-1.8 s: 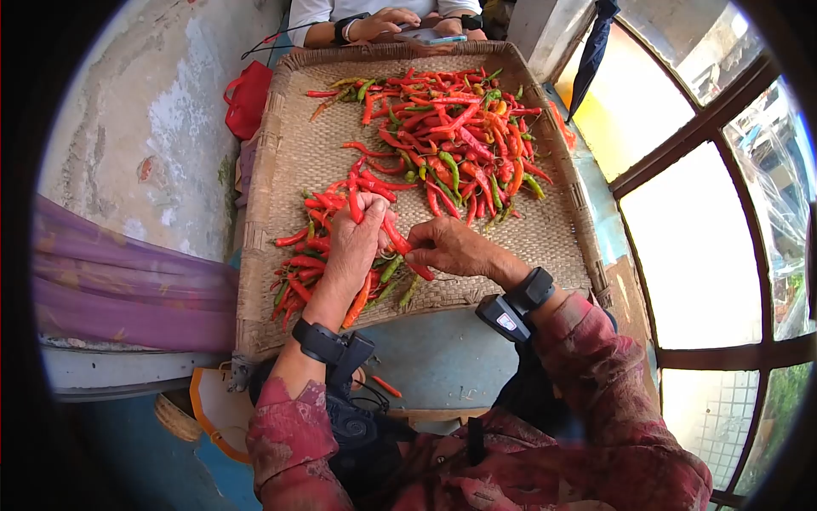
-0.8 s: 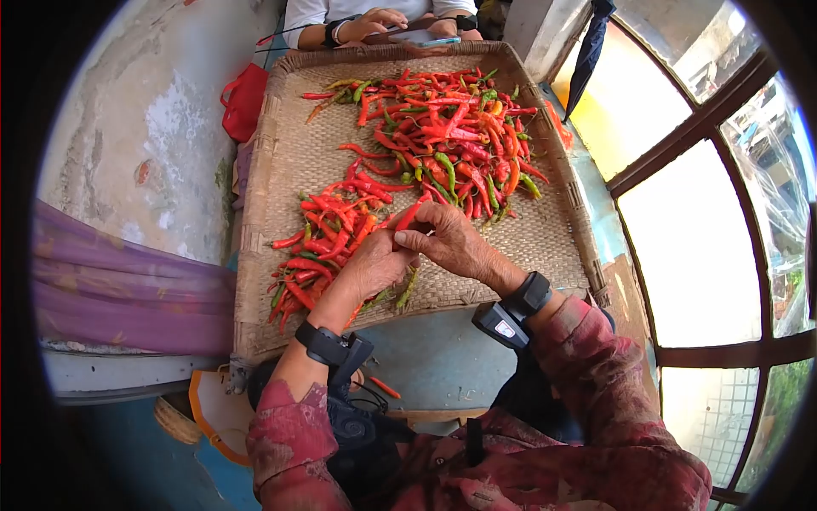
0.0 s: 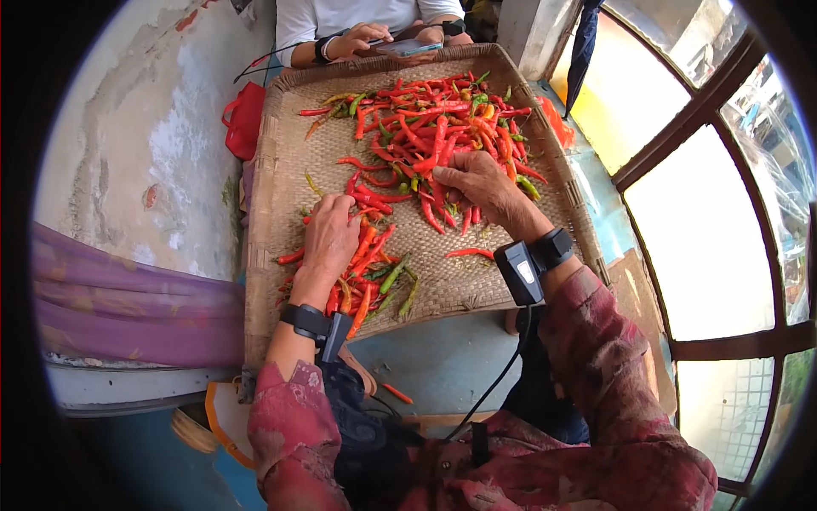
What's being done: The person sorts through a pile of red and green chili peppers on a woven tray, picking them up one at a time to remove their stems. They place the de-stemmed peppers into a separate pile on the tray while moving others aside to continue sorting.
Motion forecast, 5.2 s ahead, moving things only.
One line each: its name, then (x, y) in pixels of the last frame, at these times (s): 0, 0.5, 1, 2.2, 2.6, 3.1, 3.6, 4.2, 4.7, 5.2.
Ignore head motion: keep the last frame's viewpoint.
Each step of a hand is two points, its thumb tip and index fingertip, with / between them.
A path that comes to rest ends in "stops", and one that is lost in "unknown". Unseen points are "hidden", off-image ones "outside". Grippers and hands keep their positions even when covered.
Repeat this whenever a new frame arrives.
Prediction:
curved red chili: hidden hidden hidden (409, 260) (411, 222) (389, 228) hidden hidden hidden hidden
tapered red chili: hidden hidden hidden hidden hidden (385, 265) (399, 258) (408, 249) hidden hidden
wrinkled orange-red chili: hidden hidden hidden hidden hidden (369, 234) (369, 231) (364, 224) (372, 218) (378, 226)
left hand: (355, 219)/(350, 200) (390, 212)/(373, 177) (369, 233)/(370, 216) (391, 269)/(391, 252) (366, 238)/(357, 231) (387, 236)/(388, 233) (387, 236)/(379, 235) (387, 230)/(379, 229) stops
right hand: (434, 170)/(439, 186) (443, 157)/(446, 146) (416, 200)/(411, 194) (421, 268)/(420, 260) (430, 238)/(437, 241) (396, 254)/(402, 273) (461, 159)/(450, 168) (412, 264)/(420, 261) (411, 217)/(411, 216) (408, 260)/(408, 258)

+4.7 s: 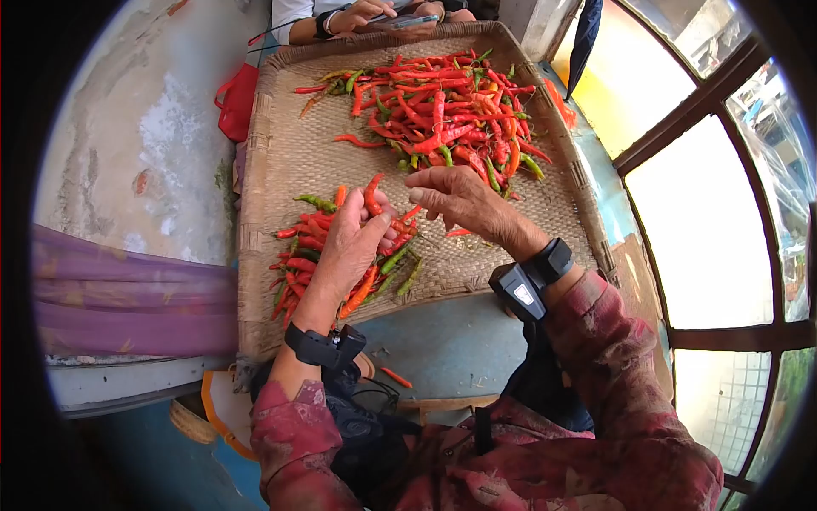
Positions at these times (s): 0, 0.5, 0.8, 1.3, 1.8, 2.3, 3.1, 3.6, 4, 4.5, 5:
wrinkled orange-red chili: (371, 194) (377, 203) (401, 253) hidden hidden hidden hidden hidden hidden hidden hidden
olive-green chili: hidden hidden hidden (397, 223) (405, 229) (411, 205) hidden hidden hidden hidden hidden
thin curved red chili: (458, 233) (458, 233) (458, 233) (458, 233) (458, 233) (458, 233) (464, 231) (437, 234) (401, 233) (416, 262) hidden
plump dark red chili: hidden hidden hidden hidden hidden hidden hidden (386, 191) (373, 188) (368, 187) (380, 190)
left hand: (390, 211)/(388, 201) (384, 208)/(382, 202) (359, 211)/(364, 193) (379, 213)/(382, 192) (385, 212)/(381, 209) (407, 230)/(394, 215) (383, 234)/(388, 220) (378, 205)/(373, 188) (383, 199)/(374, 189) (379, 196)/(370, 188) (391, 199)/(382, 198)
right hand: (413, 193)/(412, 193) (409, 239)/(408, 236) (427, 261)/(427, 255) (403, 224)/(400, 201) (431, 227)/(432, 226) (434, 207)/(436, 215) (477, 225)/(483, 219) (451, 234)/(453, 228) (444, 158)/(437, 156) (407, 234)/(413, 232) (474, 133)/(460, 136)

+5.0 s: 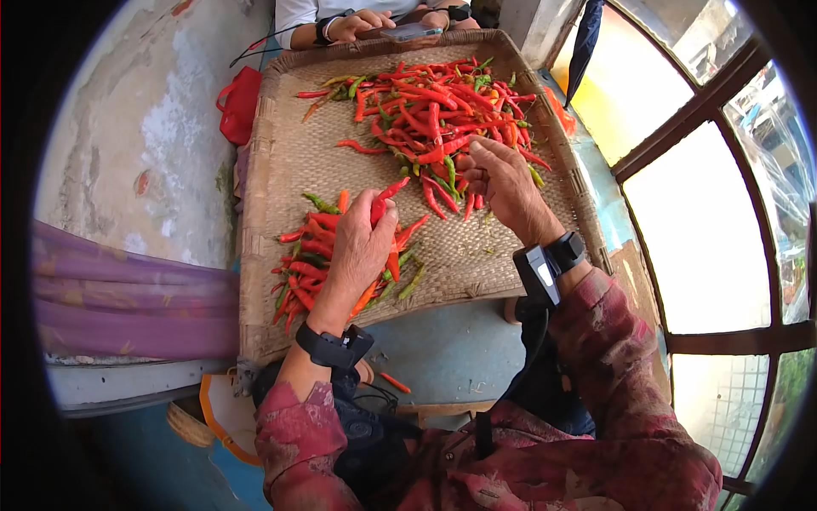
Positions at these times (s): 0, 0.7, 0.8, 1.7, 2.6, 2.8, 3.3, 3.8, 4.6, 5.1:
plump dark red chili: (384, 197) (375, 194) (377, 194) (407, 231) (412, 224) (411, 218) hidden hidden hidden hidden
long orange chili: (392, 262) (402, 216) (406, 209) (474, 97) (474, 97) (474, 97) (474, 97) (474, 97) (474, 97) hidden
long green chili: hidden hidden hidden hidden hidden hidden hidden (412, 232) (423, 224) (469, 106)
left hand: (395, 206)/(386, 204) (387, 198)/(378, 195) (389, 199)/(379, 194) (417, 239)/(404, 232) (396, 272)/(397, 254) (391, 269)/(391, 252) (398, 264)/(397, 250) (409, 254)/(399, 249) (398, 240)/(393, 224) (406, 246)/(408, 238)
right hand: (477, 142)/(463, 144) (409, 250)/(414, 249) (413, 244)/(416, 239) (417, 234)/(414, 220) (436, 230)/(437, 231) (433, 222)/(436, 228) (430, 214)/(424, 207) (421, 235)/(414, 217) (422, 221)/(429, 229) (443, 181)/(436, 182)

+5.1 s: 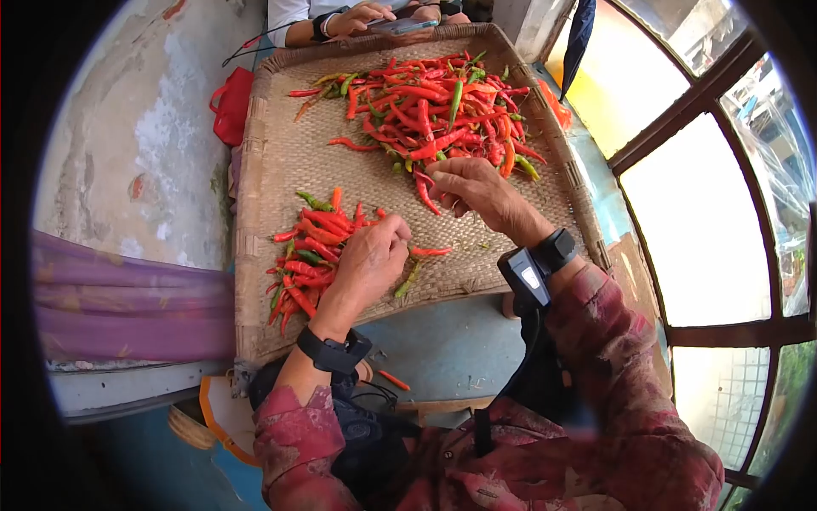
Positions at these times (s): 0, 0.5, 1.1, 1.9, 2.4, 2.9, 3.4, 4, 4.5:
slender red chili: (429, 252) (433, 286) (422, 182) hidden hidden hidden hidden hidden hidden
thin yellow-green chili: (407, 281) (407, 281) (405, 263) (402, 240) (425, 252) (452, 103) stops
curved orange-red chili: hidden hidden hidden hidden hidden hidden (372, 193) (395, 188) hidden
left hand: (399, 243)/(401, 235) (401, 227)/(394, 220) (387, 281)/(392, 267) (397, 246)/(394, 232) (361, 235)/(347, 210) (361, 231)/(360, 220) (385, 221)/(397, 211) (375, 225)/(388, 211) (389, 213)/(396, 202)
right hand: (435, 176)/(428, 177) (412, 260)/(410, 256) (446, 154)/(446, 162) (410, 230)/(402, 219) (422, 258)/(429, 250) (429, 183)/(423, 188) (400, 240)/(403, 227) (413, 209)/(416, 219) (394, 257)/(389, 236)

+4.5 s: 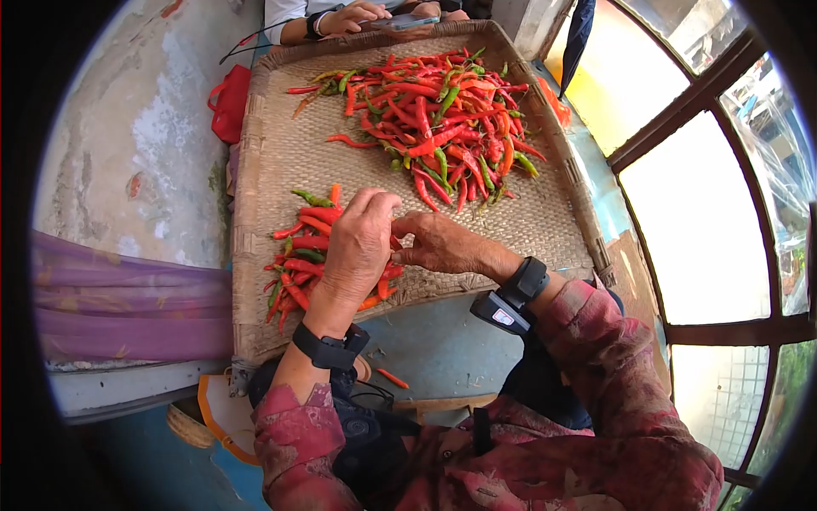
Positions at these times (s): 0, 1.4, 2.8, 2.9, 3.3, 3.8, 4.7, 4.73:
pointed orange chili: hidden hidden hidden hidden (375, 228) (384, 219) (405, 213) (403, 218)
left hand: (387, 210)/(394, 199) (388, 249)/(389, 237) (375, 291)/(377, 276) (380, 284)/(382, 271) (379, 240)/(368, 232) (386, 220)/(375, 219) (372, 234)/(373, 226) (372, 235)/(373, 226)
right hand: (392, 254)/(387, 233) (402, 255)/(402, 240) (426, 179)/(422, 179) (411, 220)/(403, 204) (408, 200)/(406, 182) (382, 251)/(394, 241) (400, 211)/(403, 231) (398, 215)/(402, 236)

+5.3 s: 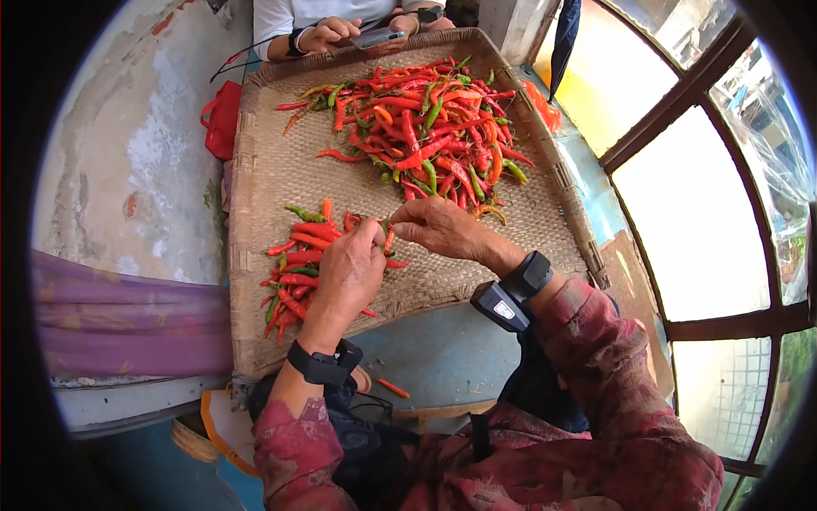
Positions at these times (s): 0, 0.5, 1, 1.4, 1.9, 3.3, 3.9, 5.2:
short orange chili: (388, 239) (351, 191) stops
shriveled yellow chili: (490, 212) (490, 212) (490, 212) (473, 212) (441, 247) hidden hidden hidden
slender green chili: hidden (388, 237) (366, 228) (369, 225) (373, 227) (420, 234) (439, 91) (439, 91)
orange chili with yellow tip: hidden hidden hidden hidden hidden hidden (389, 247) (387, 216)
left hand: (372, 249)/(376, 240) (376, 251)/(377, 243) (359, 241)/(358, 235) (362, 243)/(362, 235) (365, 246)/(366, 237) (371, 269)/(368, 240) (366, 266)/(370, 248) (374, 246)/(373, 225)
right hand: (391, 230)/(392, 223) (397, 286)/(395, 284) (460, 135)/(452, 133) (478, 208)/(480, 205) (433, 249)/(436, 238) (417, 233)/(422, 229) (411, 260)/(398, 247) (391, 269)/(393, 261)

